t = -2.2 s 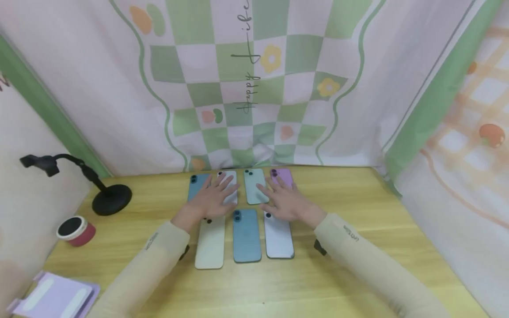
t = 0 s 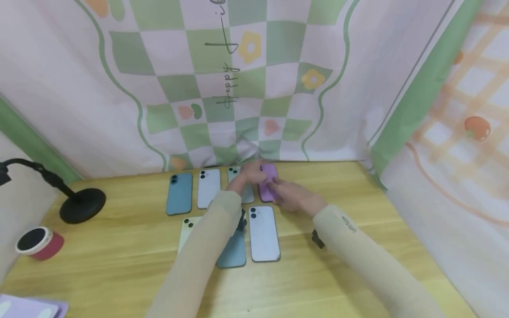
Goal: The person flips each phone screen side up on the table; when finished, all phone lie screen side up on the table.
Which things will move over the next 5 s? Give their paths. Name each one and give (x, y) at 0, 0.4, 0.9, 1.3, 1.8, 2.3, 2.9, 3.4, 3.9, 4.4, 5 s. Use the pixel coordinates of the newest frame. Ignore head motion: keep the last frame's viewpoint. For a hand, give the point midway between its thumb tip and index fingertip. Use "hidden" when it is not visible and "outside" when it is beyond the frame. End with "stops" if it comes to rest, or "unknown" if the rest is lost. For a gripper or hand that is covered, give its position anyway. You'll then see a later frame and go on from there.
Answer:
purple phone: (268, 182) (269, 182) (268, 181) (268, 182) (270, 184) (270, 189) (276, 188) (276, 182) (275, 182) (274, 183) (271, 178)
left hand: (276, 169) (270, 163) (268, 169) (268, 169) (274, 167) (280, 165) (285, 167) (283, 170) (281, 181) (281, 182) (256, 175)
right hand: (280, 191) (281, 190) (282, 189) (282, 190) (286, 177) (286, 176) (290, 182) (295, 186) (294, 189) (293, 190) (268, 182)

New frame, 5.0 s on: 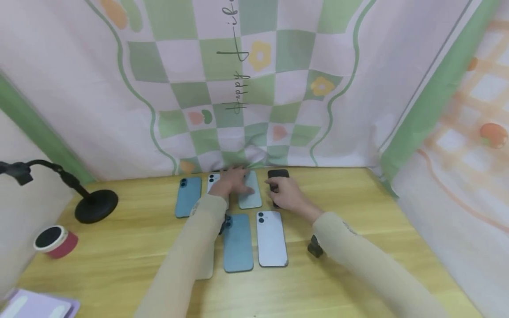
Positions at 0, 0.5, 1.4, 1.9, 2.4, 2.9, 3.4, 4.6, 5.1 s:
left hand: (264, 180) (255, 178) (251, 169) (251, 174) (244, 174) (254, 161) (260, 165) (254, 183) (254, 183)
right hand: (276, 187) (259, 201) (258, 197) (260, 197) (267, 181) (272, 180) (266, 183) (265, 194) (265, 197)

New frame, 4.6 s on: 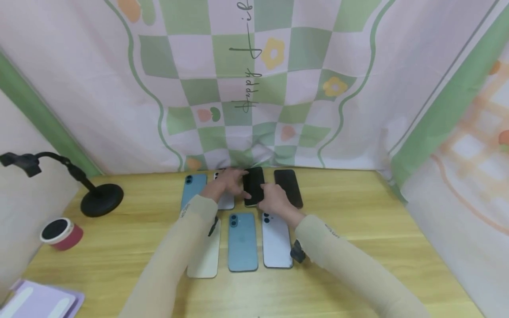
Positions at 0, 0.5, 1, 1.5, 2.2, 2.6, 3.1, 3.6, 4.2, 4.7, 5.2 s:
pale lavender-white phone: (225, 193) (225, 193) (225, 193) (225, 193) (215, 188) (216, 187) (217, 187) (217, 187) (215, 192) (222, 191) (221, 190)
left hand: (260, 183) (260, 183) (254, 179) (230, 183) (227, 178) (227, 171) (226, 172) (226, 172) (230, 167) (238, 170) (238, 169)
right hand: (271, 195) (271, 197) (264, 192) (236, 199) (233, 204) (233, 202) (232, 199) (232, 196) (241, 177) (241, 184) (244, 188)

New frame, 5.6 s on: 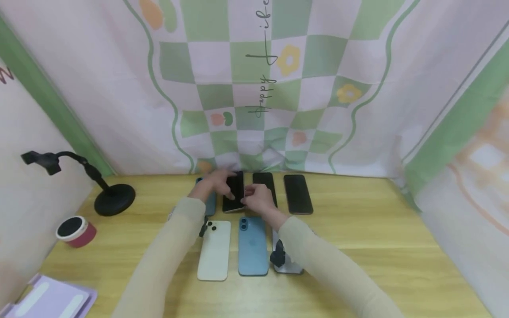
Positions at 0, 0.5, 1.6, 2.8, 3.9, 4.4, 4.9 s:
teal blue phone: (207, 197) (207, 197) (207, 197) (196, 195) stops
left hand: (247, 183) (246, 187) (237, 184) (214, 176) (209, 181) (208, 178) (213, 171)
right hand: (254, 194) (252, 195) (239, 196) (218, 208) (217, 207) (216, 196) (219, 189)

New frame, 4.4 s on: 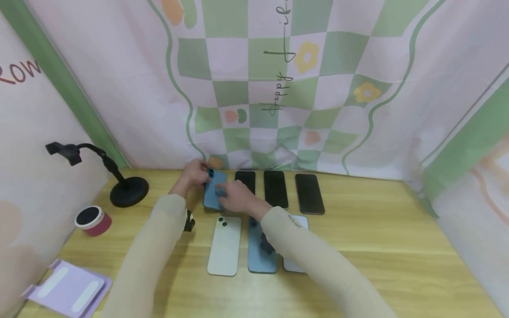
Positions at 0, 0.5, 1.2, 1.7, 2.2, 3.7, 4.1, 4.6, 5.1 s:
left hand: (219, 175) (225, 167) (239, 172) (231, 174) (228, 184) (269, 199) (295, 224) (299, 232) (298, 225)
right hand: (227, 192) (231, 186) (239, 190) (238, 192) (237, 192) (264, 208) (297, 246) (301, 260) (302, 259)

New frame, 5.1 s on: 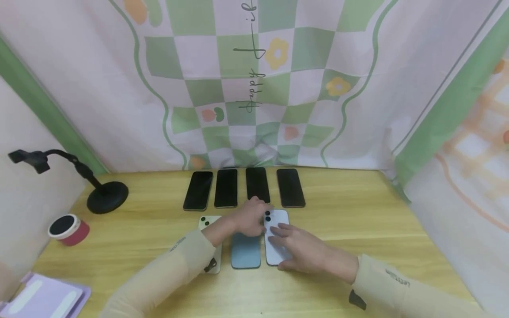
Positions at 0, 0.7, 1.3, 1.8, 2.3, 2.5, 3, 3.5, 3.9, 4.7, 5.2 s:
left hand: (281, 219) (279, 208) (279, 209) (279, 212) (278, 207) (280, 208) (298, 204) (303, 205) (290, 222) (289, 230) (286, 227)
right hand: (285, 252) (283, 250) (281, 247) (281, 247) (290, 226) (292, 227) (298, 229) (304, 235) (303, 236) (294, 245) (289, 239)

